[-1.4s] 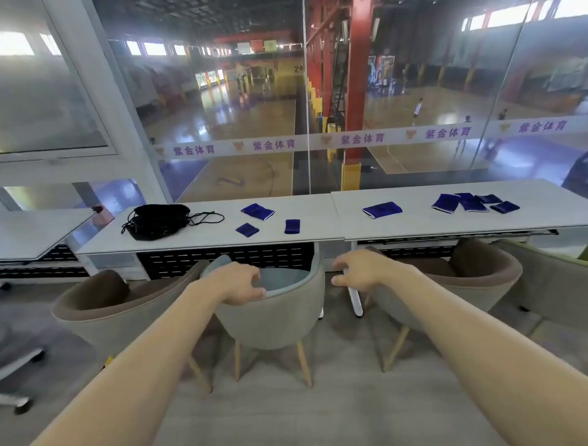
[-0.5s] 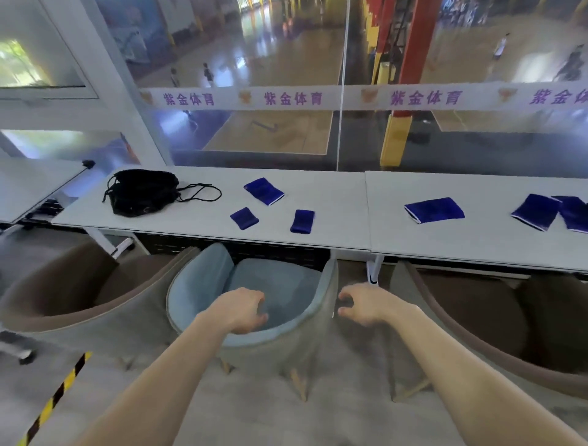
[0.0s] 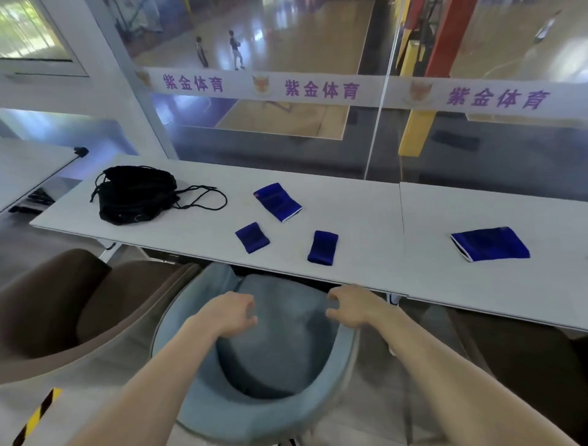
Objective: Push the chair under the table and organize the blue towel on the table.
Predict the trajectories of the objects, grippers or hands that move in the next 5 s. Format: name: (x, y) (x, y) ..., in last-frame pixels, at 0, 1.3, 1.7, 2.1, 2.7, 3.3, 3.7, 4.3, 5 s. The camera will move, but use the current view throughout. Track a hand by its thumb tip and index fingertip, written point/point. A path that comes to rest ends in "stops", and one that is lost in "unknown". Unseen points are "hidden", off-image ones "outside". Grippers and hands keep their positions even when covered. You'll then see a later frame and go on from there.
small blue cloth band: (253, 237) (286, 256) (295, 254) (371, 303) outside outside outside outside outside
left hand: (256, 315)/(250, 306) (287, 265)/(278, 263) (294, 263)/(293, 252) (365, 315)/(364, 295) outside outside outside outside outside
right hand: (328, 310)/(333, 303) (336, 268)/(336, 264) (358, 282)/(357, 281) (437, 348)/(436, 342) outside outside outside outside outside

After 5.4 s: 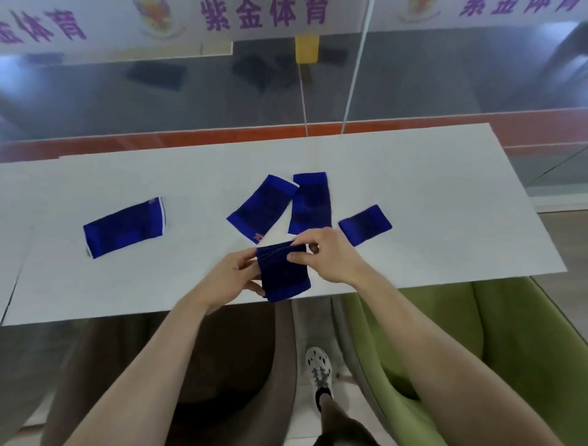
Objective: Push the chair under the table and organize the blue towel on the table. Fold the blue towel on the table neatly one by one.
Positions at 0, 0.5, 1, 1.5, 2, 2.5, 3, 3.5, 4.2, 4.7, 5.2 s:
small blue cloth band: (278, 272) (173, 339) (156, 370) (168, 381) (151, 401) outside outside outside outside outside outside
small blue cloth band: (284, 270) (183, 334) (165, 365) (175, 374) (157, 395) (6, 437) outside outside outside outside outside
left hand: (263, 262)/(278, 252) (167, 330)/(178, 306) (148, 352)/(161, 331) (165, 375)/(171, 344) (143, 395)/(151, 362) outside/(2, 415) outside outside outside outside outside
right hand: (289, 253)/(290, 247) (192, 304)/(199, 296) (177, 353)/(197, 363) (196, 373)/(212, 369) (176, 394)/(183, 372) (50, 417)/(7, 414) outside outside outside outside outside

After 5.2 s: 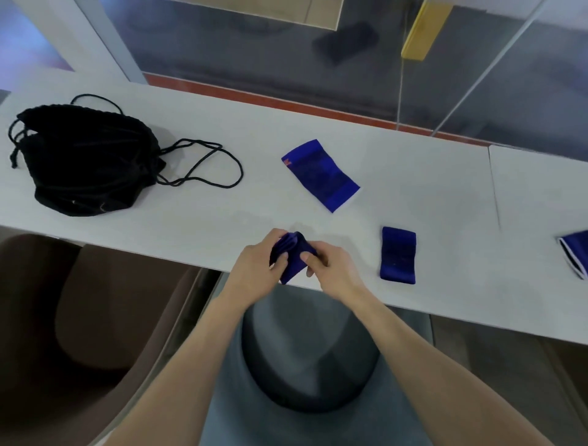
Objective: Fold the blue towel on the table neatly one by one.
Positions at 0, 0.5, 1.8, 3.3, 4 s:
small blue cloth band: (291, 255) (281, 246) (265, 237) stops
narrow blue cloth band: (398, 255) (398, 255) (396, 254) outside outside
small blue cloth band: (291, 255) (281, 246) (265, 237) stops
left hand: (285, 254)/(289, 236) (264, 264)/(276, 233) (392, 307)/(397, 257) outside outside
right hand: (307, 252)/(300, 257) (302, 252)/(292, 251) (427, 326)/(429, 325) outside outside

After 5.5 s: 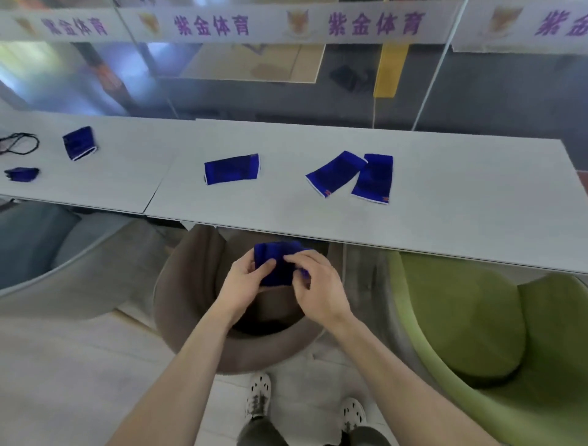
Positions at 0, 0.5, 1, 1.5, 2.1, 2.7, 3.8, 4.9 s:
narrow blue cloth band: (277, 263) (173, 251) (173, 242) (177, 237) (123, 225) (23, 194) (14, 167) (45, 175)
narrow blue cloth band: (284, 262) (189, 256) (189, 246) (191, 239) (135, 228) (41, 198) (21, 170) (47, 176)
left hand: (272, 263)/(278, 254) (163, 243)/(172, 237) (163, 232)/(160, 224) (160, 228)/(163, 219) (118, 215)/(123, 220) (24, 196)/(29, 197) (12, 167)/(17, 164) (41, 181)/(33, 179)
right hand: (297, 271)/(288, 254) (190, 253)/(197, 255) (184, 234)/(191, 230) (191, 227)/(197, 223) (132, 215)/(151, 191) (35, 171)/(46, 169) (23, 173)/(23, 163) (52, 182)/(58, 171)

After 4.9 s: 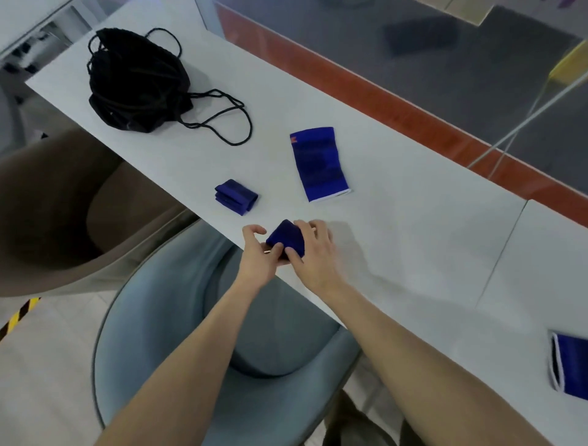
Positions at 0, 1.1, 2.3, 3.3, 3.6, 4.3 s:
narrow blue cloth band: (287, 239) (267, 212) stops
narrow blue cloth band: (287, 239) (267, 212) stops
blue cloth sleeve with white trim: (320, 164) (320, 164) (379, 283) outside outside outside
left hand: (276, 245)/(265, 235) (262, 250)/(273, 214) (326, 325)/(352, 303) outside outside outside
right hand: (290, 251)/(297, 227) (334, 275)/(338, 258) (438, 347)/(440, 321) outside outside outside

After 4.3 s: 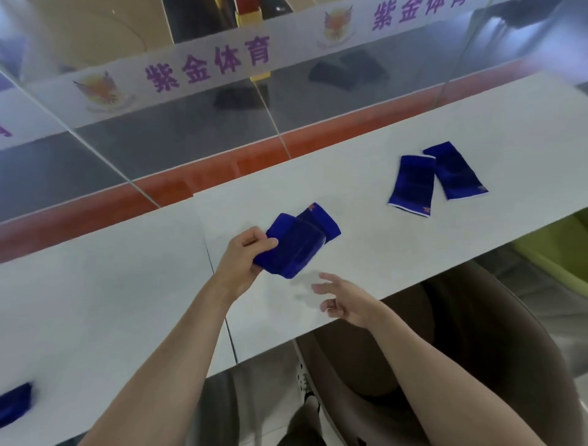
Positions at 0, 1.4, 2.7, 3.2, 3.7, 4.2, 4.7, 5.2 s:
blue cloth sleeve with white trim: (289, 246) (302, 235) (295, 251) (299, 256) (295, 277) (317, 370) outside outside
blue cloth sleeve with white trim: (311, 228) (311, 228) (296, 255) (300, 260) (295, 278) (313, 360) outside outside
left hand: (278, 242)/(272, 243) (277, 258)/(271, 260) (261, 272)/(255, 272) (271, 269)/(263, 266) (268, 265)/(272, 250) (298, 394)/(290, 365) outside outside
right hand: (315, 289)/(317, 280) (346, 228)/(344, 227) (331, 239)/(339, 244) (334, 252)/(340, 235) (305, 267)/(310, 267) (326, 332)/(316, 321) outside/(222, 433) outside

